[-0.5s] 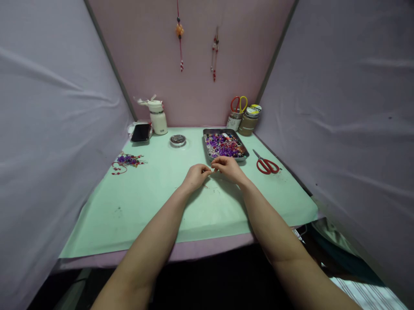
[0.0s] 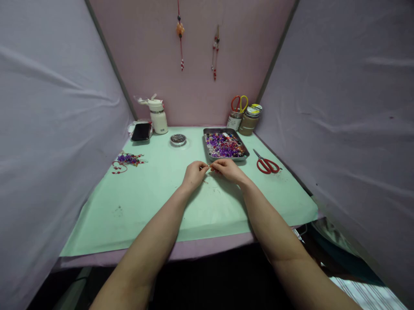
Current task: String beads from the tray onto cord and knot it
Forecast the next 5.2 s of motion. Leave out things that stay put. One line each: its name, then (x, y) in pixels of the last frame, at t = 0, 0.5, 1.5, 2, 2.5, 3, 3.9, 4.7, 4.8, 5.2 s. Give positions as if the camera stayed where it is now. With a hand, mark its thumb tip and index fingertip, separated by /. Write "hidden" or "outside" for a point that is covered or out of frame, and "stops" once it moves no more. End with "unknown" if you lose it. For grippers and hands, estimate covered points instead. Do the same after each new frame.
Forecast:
right hand: (212, 164)/(211, 170) (207, 171)/(213, 176) (210, 169)/(210, 168) (214, 161)/(214, 163) (214, 159)/(213, 161) (209, 166)/(211, 168) (212, 161)/(215, 157) stops

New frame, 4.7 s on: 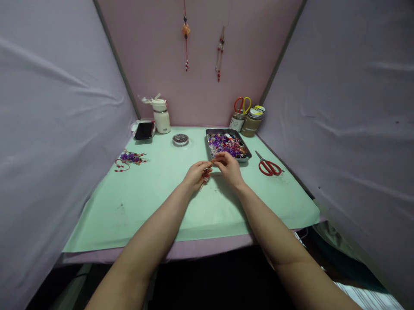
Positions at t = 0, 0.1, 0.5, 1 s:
left hand: (213, 163)/(211, 164) (214, 164)/(212, 164) (213, 165)/(212, 165) (218, 171)/(217, 172)
right hand: (215, 162)/(216, 156) (215, 162)/(216, 156) (215, 162)/(216, 156) (214, 164)/(213, 166)

